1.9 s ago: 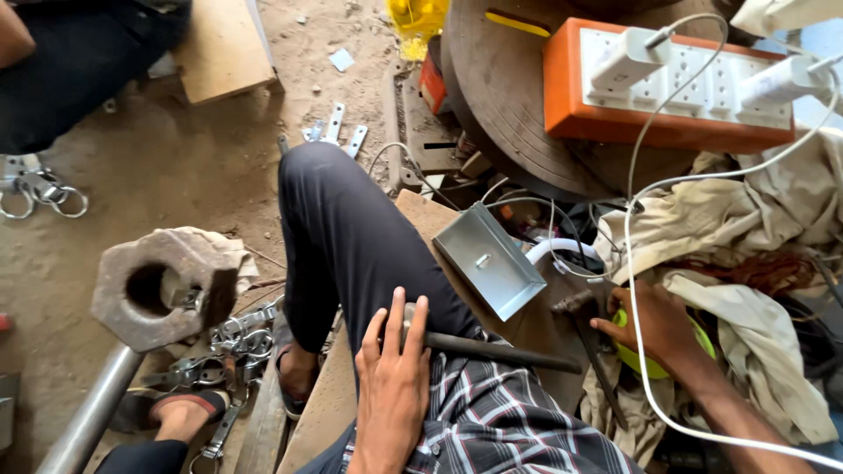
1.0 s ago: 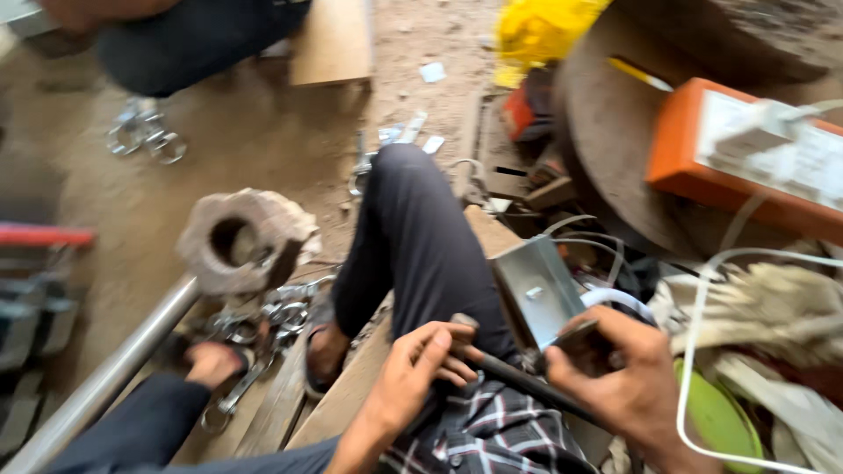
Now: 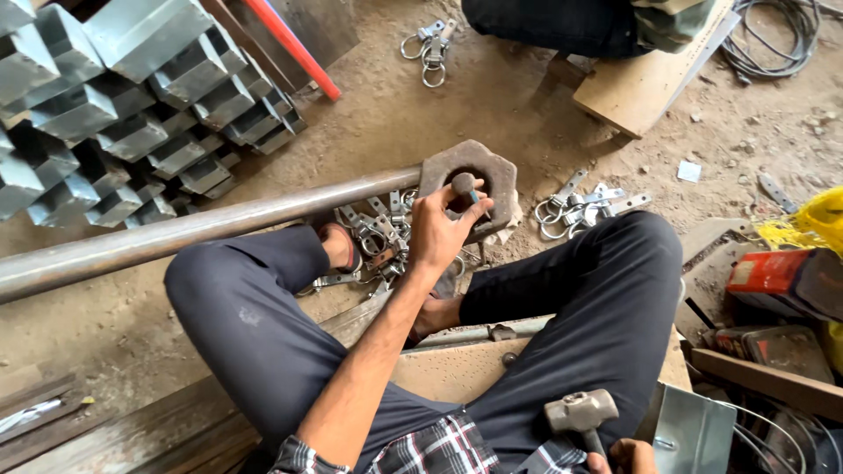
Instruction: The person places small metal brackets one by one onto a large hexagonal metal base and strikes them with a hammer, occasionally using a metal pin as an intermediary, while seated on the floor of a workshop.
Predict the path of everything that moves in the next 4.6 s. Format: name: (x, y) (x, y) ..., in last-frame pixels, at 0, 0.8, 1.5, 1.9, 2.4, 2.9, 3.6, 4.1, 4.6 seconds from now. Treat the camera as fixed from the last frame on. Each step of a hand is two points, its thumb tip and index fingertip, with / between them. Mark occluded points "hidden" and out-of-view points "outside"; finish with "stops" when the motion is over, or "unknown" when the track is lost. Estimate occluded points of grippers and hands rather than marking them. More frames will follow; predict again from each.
small sledge hammer with dark handle: (589, 432) (595, 432) (639, 385) (592, 278) (584, 211) (523, 267) (558, 261) (716, 186) (548, 269)
bolt-shaped metal punch pin: (468, 192) (470, 195) (489, 214) (471, 201) (481, 213) (449, 193) (494, 214) (474, 208) (464, 199)
left hand: (493, 201)/(479, 181) (492, 201)/(487, 185) (502, 231)/(497, 210) (484, 218)/(493, 202) (497, 228)/(496, 206) (463, 203)/(465, 182) (502, 227)/(502, 204) (490, 226)/(493, 207) (480, 215)/(488, 200)
right hand: (587, 445)/(616, 446) (588, 436)/(616, 424) (631, 417)/(620, 362) (567, 290)/(582, 274) (568, 228)/(587, 222) (520, 285)/(535, 293) (548, 273)/(551, 276) (555, 230)/(561, 233) (545, 283)/(553, 297)

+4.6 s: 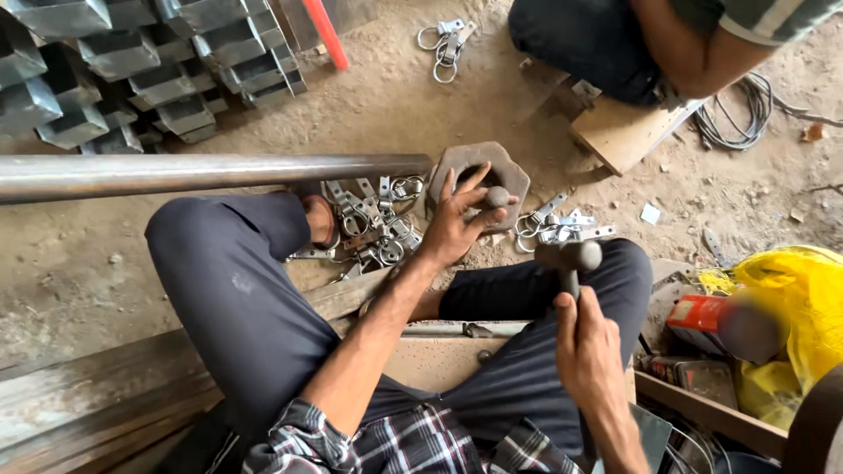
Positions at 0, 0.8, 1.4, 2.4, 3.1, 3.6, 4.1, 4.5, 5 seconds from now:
small sledge hammer with dark handle: (570, 282) (583, 213) (588, 267) (547, 225) (578, 211) (548, 219) (548, 215) (763, 266) (785, 270)
left hand: (508, 218)/(514, 205) (516, 222)/(517, 206) (515, 218)/(508, 207) (511, 222)/(511, 210) (510, 221)/(508, 204) (512, 219)/(507, 186) (517, 222)/(518, 198) (513, 220)/(516, 203) (508, 216)/(511, 200)
right hand: (568, 294)/(568, 309) (578, 239)/(580, 241) (580, 274)/(584, 293) (551, 249)/(558, 255) (579, 241)/(584, 251) (545, 246)/(555, 254) (549, 243)/(558, 246) (579, 242)/(593, 245) (647, 252)/(650, 257)

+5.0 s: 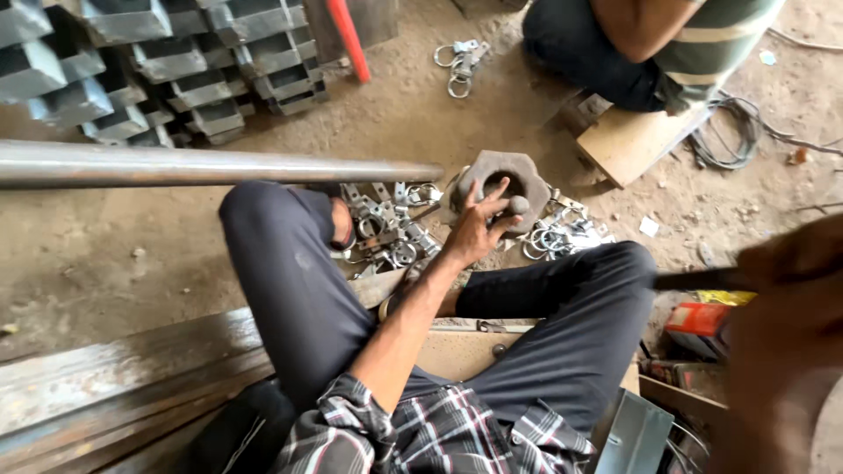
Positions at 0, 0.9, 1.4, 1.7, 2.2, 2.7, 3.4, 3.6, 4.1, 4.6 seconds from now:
small sledge hammer with dark handle: (777, 274) (603, 304) (600, 299) (595, 296) (601, 285) (546, 246) (572, 251) (572, 238) (567, 262) (780, 291)
bolt-shaped metal punch pin: (514, 207) (498, 235) (511, 222) (508, 224) (509, 233) (507, 229) (510, 225) (513, 221) (500, 230) (515, 227)
left hand: (520, 224)/(521, 210) (491, 251)/(487, 233) (511, 260)/(501, 224) (511, 254)/(495, 227) (509, 258)/(499, 230) (525, 241)/(527, 217) (522, 234)/(519, 209) (519, 232)/(515, 202) (515, 240)/(498, 220) (520, 240)/(503, 221)
right hand: (656, 256)/(657, 262) (594, 312)/(584, 327) (589, 305)/(583, 321) (592, 308)/(578, 316) (599, 299)/(593, 311) (543, 256)/(550, 265) (571, 276)/(583, 283) (563, 264)/(576, 269) (557, 281)/(578, 282) (697, 273)/(661, 297)

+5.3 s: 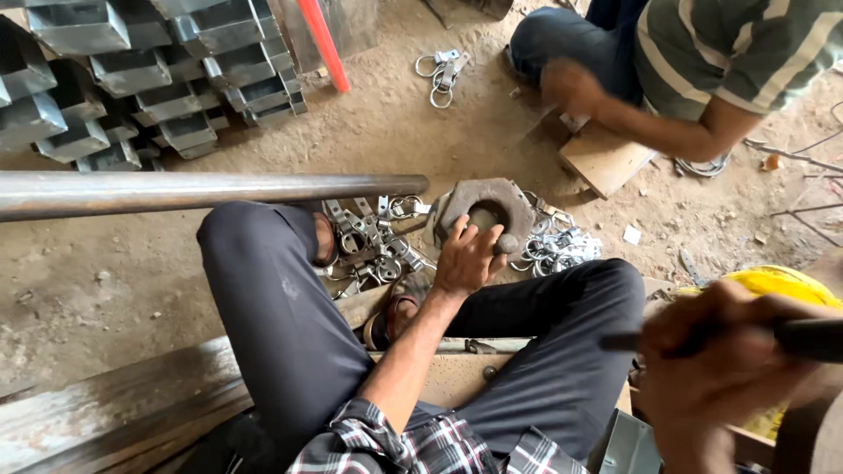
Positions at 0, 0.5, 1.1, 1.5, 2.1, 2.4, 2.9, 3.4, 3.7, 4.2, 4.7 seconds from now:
small sledge hammer with dark handle: (790, 338) (816, 339) (596, 359) (601, 356) (608, 348) (609, 350) (604, 350) (600, 343) (597, 342) (595, 345) (527, 364)
bolt-shaped metal punch pin: (503, 244) (505, 248) (508, 252) (483, 247) (457, 372) (455, 377) (514, 277) (506, 264) (511, 266) stops
left hand: (511, 253)/(499, 224) (510, 255)/(501, 221) (519, 265)/(509, 223) (428, 195)/(444, 236) (486, 367)/(479, 362) (464, 381)/(457, 351) (519, 286)/(510, 260) (511, 274)/(506, 250) (502, 273)/(512, 253) (508, 277)/(516, 257) (508, 276)/(519, 259)
right hand: (647, 283)/(624, 307) (727, 323)/(700, 336) (586, 381)/(594, 382) (590, 374)/(586, 387) (601, 363)/(595, 378) (602, 367)/(595, 380) (596, 367)/(590, 380) (593, 360)/(587, 374) (588, 357)/(586, 374) (593, 370)/(600, 365) (535, 390)/(545, 364)

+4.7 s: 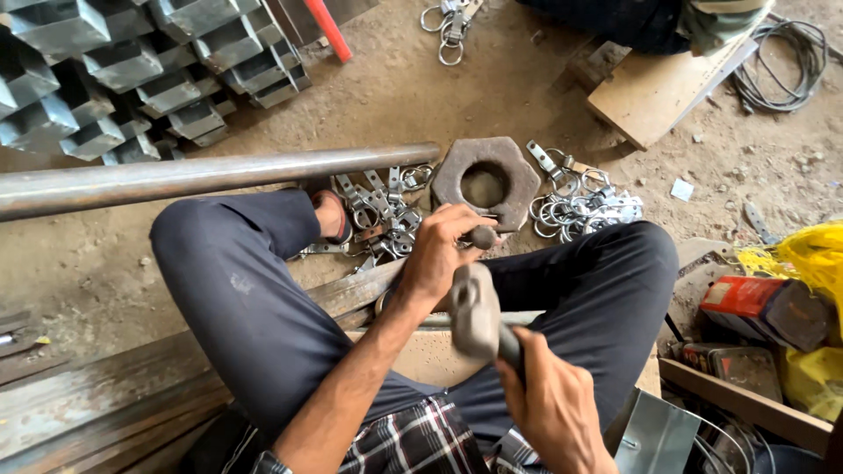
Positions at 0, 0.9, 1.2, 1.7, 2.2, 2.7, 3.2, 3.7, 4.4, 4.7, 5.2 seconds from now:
small sledge hammer with dark handle: (498, 337) (508, 296) (544, 348) (591, 317) (593, 312) (598, 314) (598, 316) (601, 312) (604, 317) (602, 315) (597, 313)
bolt-shaped metal punch pin: (478, 237) (472, 242) (448, 253) (437, 373) (437, 373) (437, 373) (437, 373) (442, 375) (491, 258) (493, 220) (493, 219)
left hand: (485, 243)/(495, 224) (486, 238)/(494, 218) (461, 268)/(451, 235) (442, 363)/(459, 352) (494, 220)/(489, 210) (485, 218)/(485, 218) (491, 213)/(485, 217) (443, 370)/(447, 356) (489, 257)/(480, 239) (502, 224)/(483, 214) (506, 226)/(493, 214)
right hand: (506, 364)/(517, 337) (513, 323)/(528, 308) (544, 369)/(554, 353) (585, 335)/(572, 350) (586, 331)/(571, 345) (590, 332)/(575, 343) (591, 333)/(576, 346) (596, 330)/(582, 345) (601, 334)/(585, 348) (598, 333)/(582, 348) (593, 332)/(578, 347)

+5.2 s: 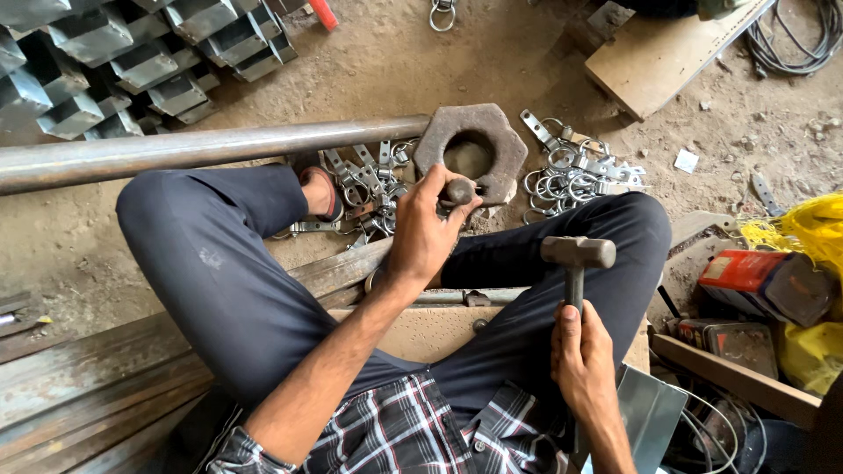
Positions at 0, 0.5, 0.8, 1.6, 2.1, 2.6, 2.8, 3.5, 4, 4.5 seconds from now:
small sledge hammer with dark handle: (574, 288) (556, 276) (635, 311) (607, 274) (570, 249) (598, 280) (604, 278) (594, 274) stops
bolt-shaped metal punch pin: (461, 192) (471, 206) (470, 206) (456, 203) (448, 180) (434, 177) (435, 178) (419, 256) (411, 348) (412, 352)
left hand: (480, 200)/(466, 189) (483, 214)/(479, 195) (478, 215)/(476, 193) (480, 212)/(468, 193) (473, 188)/(454, 173) (452, 183)/(439, 175) (455, 183)/(441, 176) (431, 265)/(430, 251) (428, 337)/(432, 324) (471, 196)/(464, 184)
right hand: (568, 307)/(555, 323) (549, 293)/(549, 307) (569, 302)/(569, 302) (571, 294)/(578, 293) (563, 277)/(564, 293) (592, 299)/(571, 314) (604, 297)/(580, 308) (594, 291)/(571, 303) stops

